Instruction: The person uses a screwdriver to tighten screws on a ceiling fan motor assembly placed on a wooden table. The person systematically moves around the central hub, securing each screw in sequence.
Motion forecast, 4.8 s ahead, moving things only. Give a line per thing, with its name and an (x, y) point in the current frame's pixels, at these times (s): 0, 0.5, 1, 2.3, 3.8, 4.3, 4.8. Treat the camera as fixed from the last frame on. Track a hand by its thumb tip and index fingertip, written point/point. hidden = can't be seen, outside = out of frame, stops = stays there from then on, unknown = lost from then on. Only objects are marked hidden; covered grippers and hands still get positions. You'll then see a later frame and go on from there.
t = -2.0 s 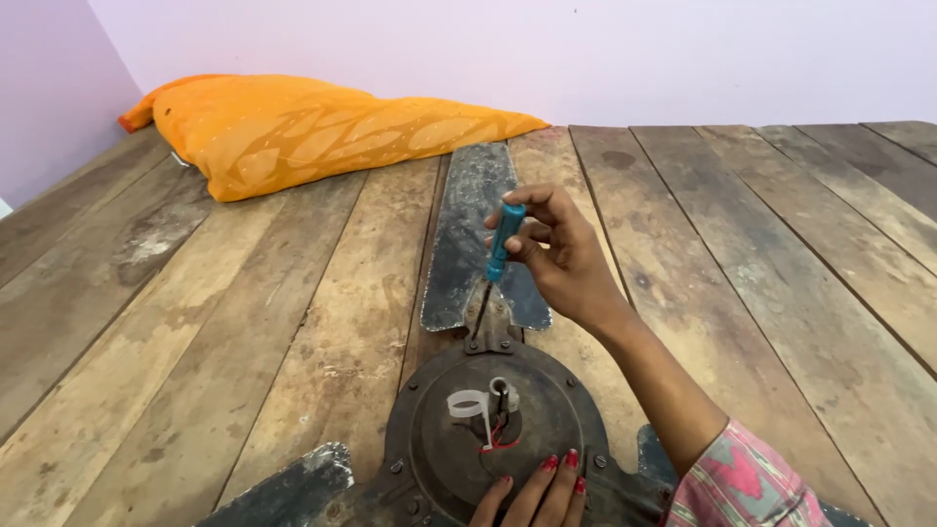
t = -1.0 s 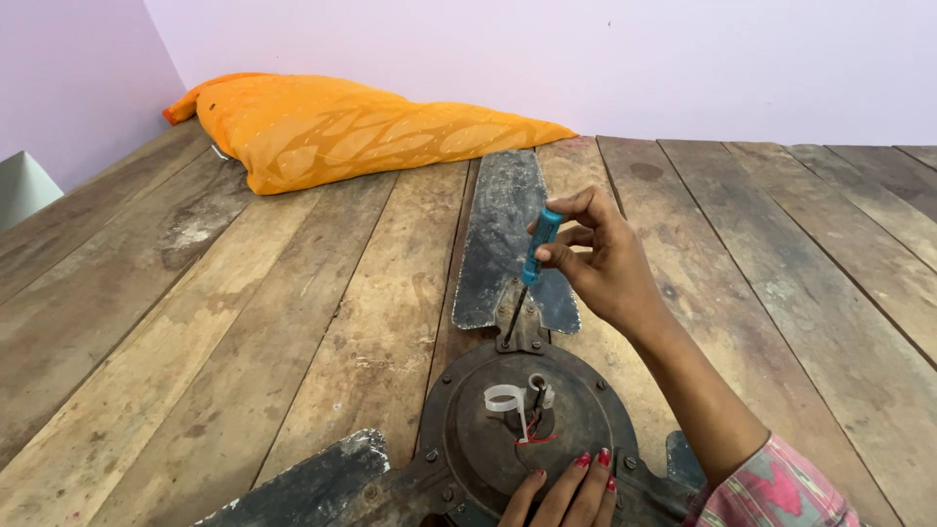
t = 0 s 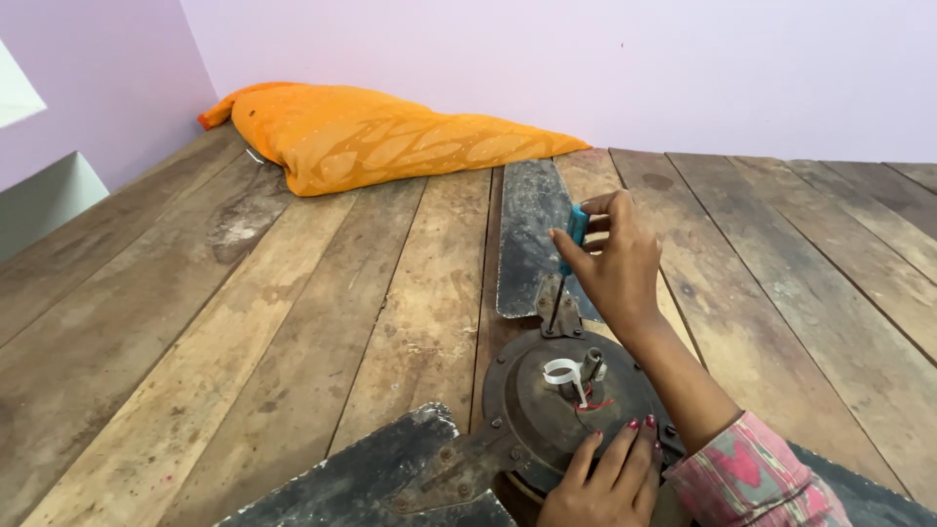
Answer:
blue-handled screwdriver: (567, 265) (565, 268) (554, 264) (543, 320) (543, 321) (536, 323) (507, 293)
left hand: (645, 479)/(642, 456) (652, 492)/(646, 457) (652, 486)/(644, 452) (642, 517)/(645, 467) outside/(495, 421) stops
right hand: (554, 231)/(589, 215) (571, 244)/(562, 201) (550, 249)/(552, 197) (550, 307)/(582, 262) (549, 310)/(585, 266) (542, 315)/(572, 253) (499, 291)/(501, 227)

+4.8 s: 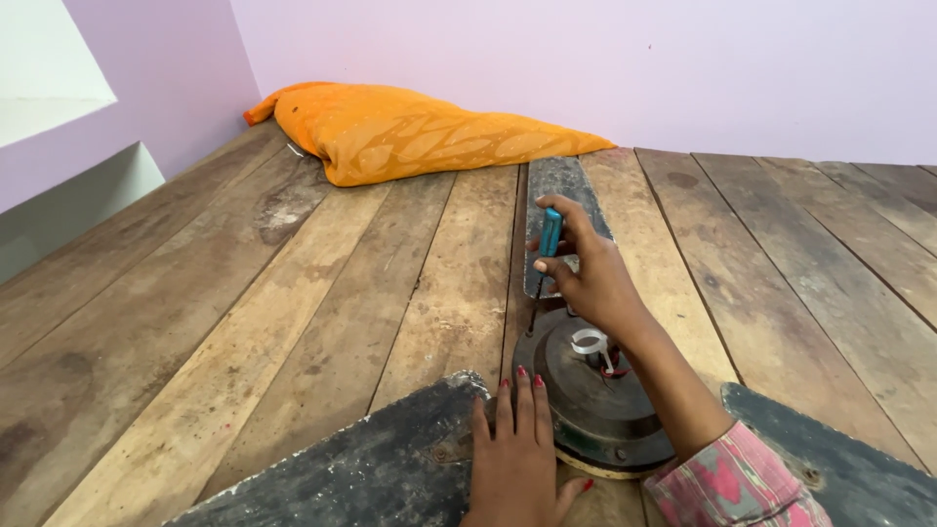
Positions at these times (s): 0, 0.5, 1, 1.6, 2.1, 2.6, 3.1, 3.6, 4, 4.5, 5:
right hand: (537, 263)/(541, 204) (516, 265)/(526, 205) (525, 253)/(568, 185) (517, 251)/(564, 205) (541, 233)/(553, 203) (534, 238)/(549, 215) (546, 230)/(577, 212) (515, 225)/(539, 197) (516, 226)/(555, 213) (523, 243)/(583, 224) (498, 258)/(534, 204)

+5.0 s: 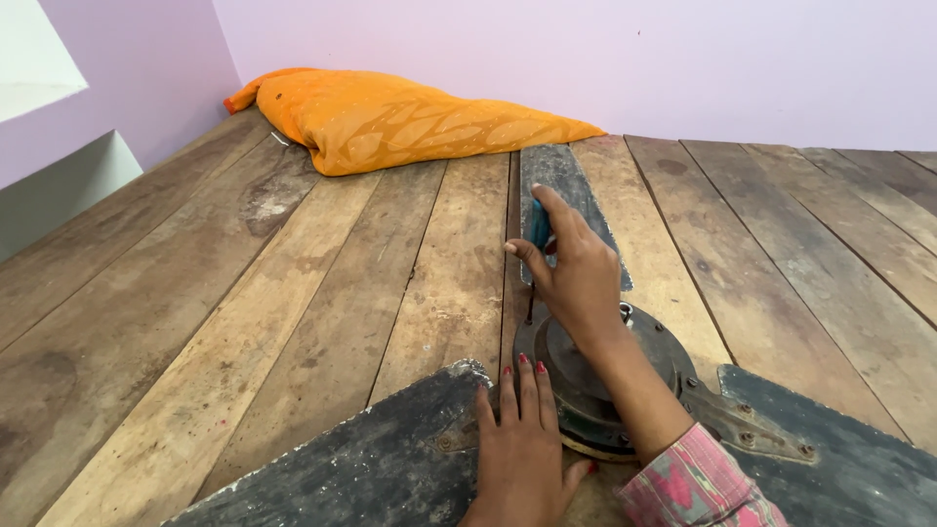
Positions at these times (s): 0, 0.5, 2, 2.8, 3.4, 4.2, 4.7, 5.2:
blue-handled screwdriver: (534, 256) (554, 268) (584, 312) (575, 310) (565, 312) (592, 306) stops
right hand: (503, 247)/(539, 191) (545, 263)/(577, 198) (584, 319)/(611, 239) (581, 319)/(595, 237) (563, 318)/(583, 240) (586, 307)/(630, 234) (594, 305)/(625, 229) (595, 307)/(624, 229)

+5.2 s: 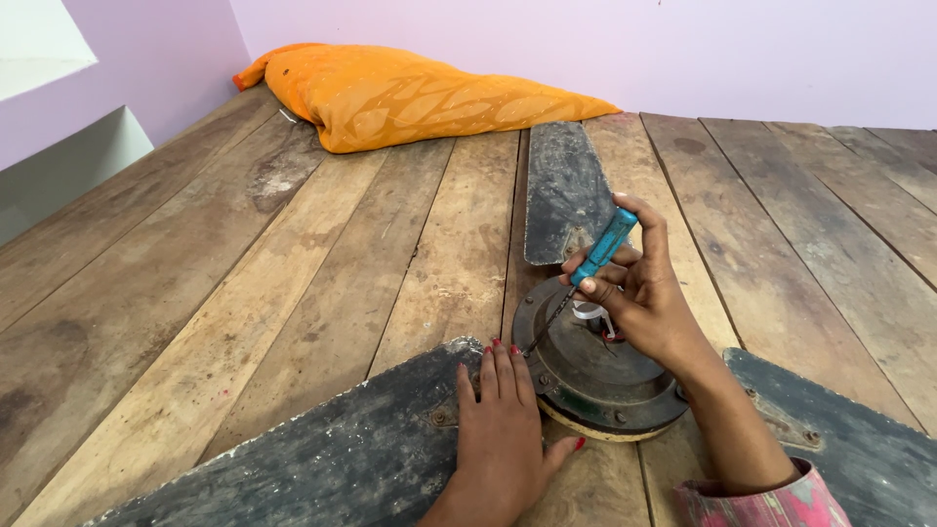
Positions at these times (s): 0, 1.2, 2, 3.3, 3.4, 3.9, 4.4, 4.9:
blue-handled screwdriver: (578, 277) (540, 287) (562, 285) (579, 290) (575, 289) (565, 298) stops
right hand: (583, 282)/(613, 201) (555, 295)/(557, 220) (558, 290)/(597, 210) (567, 296)/(608, 209) (563, 300)/(602, 210) (566, 303)/(580, 219) (574, 301)/(587, 230) (580, 305)/(594, 235)

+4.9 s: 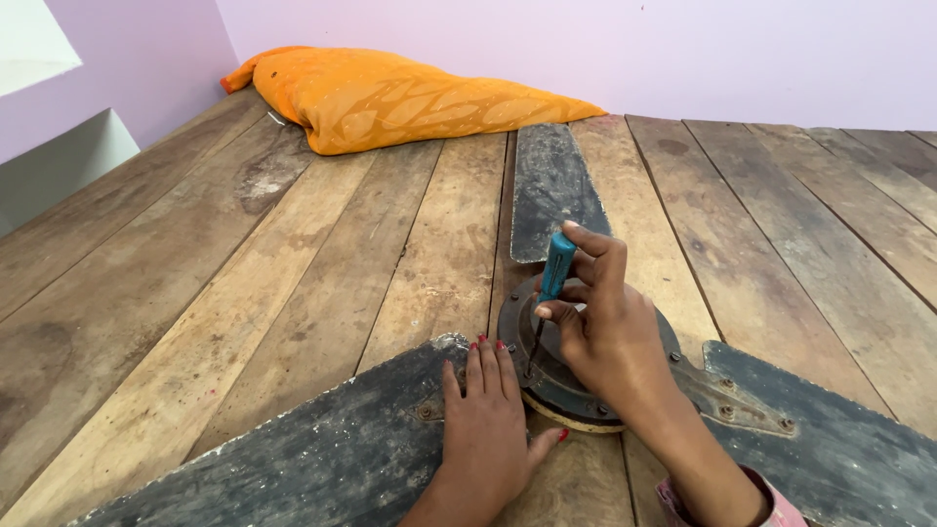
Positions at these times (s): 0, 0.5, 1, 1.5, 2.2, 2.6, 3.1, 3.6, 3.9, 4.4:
blue-handled screwdriver: (546, 300) (548, 287) (622, 287) (650, 316) (642, 320) (642, 322) (640, 324) (621, 315) (629, 315) (629, 322)
left hand: (560, 433)/(495, 345) (562, 430)/(498, 343) (594, 455)/(550, 344) (610, 477)/(575, 365) (607, 480)/(575, 365) (602, 484)/(573, 369) stops
right hand: (562, 299)/(574, 230) (531, 288)/(587, 228) (628, 281)/(648, 202) (659, 310)/(639, 255) (651, 322)/(628, 268) (647, 326)/(625, 267) (650, 323)/(625, 267) (627, 317)/(609, 258) (623, 324)/(632, 246) (618, 330)/(642, 239)

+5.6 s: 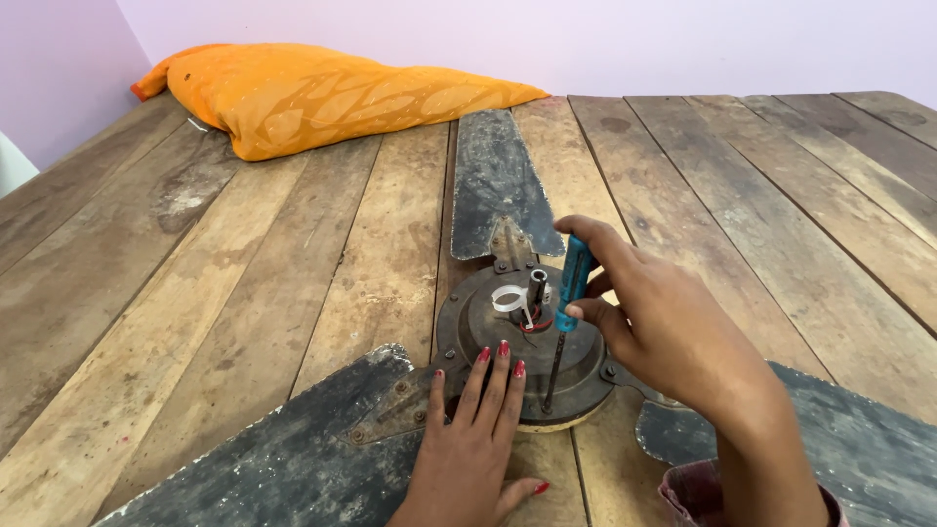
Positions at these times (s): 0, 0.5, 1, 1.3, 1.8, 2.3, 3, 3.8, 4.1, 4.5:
blue-handled screwdriver: (567, 318) (570, 320) (520, 301) (557, 369) (556, 358) (556, 347) (617, 356) (685, 308) (697, 302) (685, 303)
left hand: (549, 490)/(512, 373) (550, 492)/(512, 372) (551, 489)/(520, 370) (553, 491)/(528, 372) (549, 503)/(526, 394) (556, 498)/(523, 377) (571, 494)/(537, 370) (586, 471)/(559, 371) (590, 475)/(570, 375) (582, 473)/(566, 378)
right hand: (572, 309)/(559, 220) (579, 307)/(580, 237) (526, 285)/(525, 252) (532, 289)/(538, 239) (516, 349)/(521, 294) (559, 343)/(555, 268) (617, 347)/(623, 266) (691, 296)/(709, 232) (702, 292)/(721, 223) (686, 292)/(699, 224)

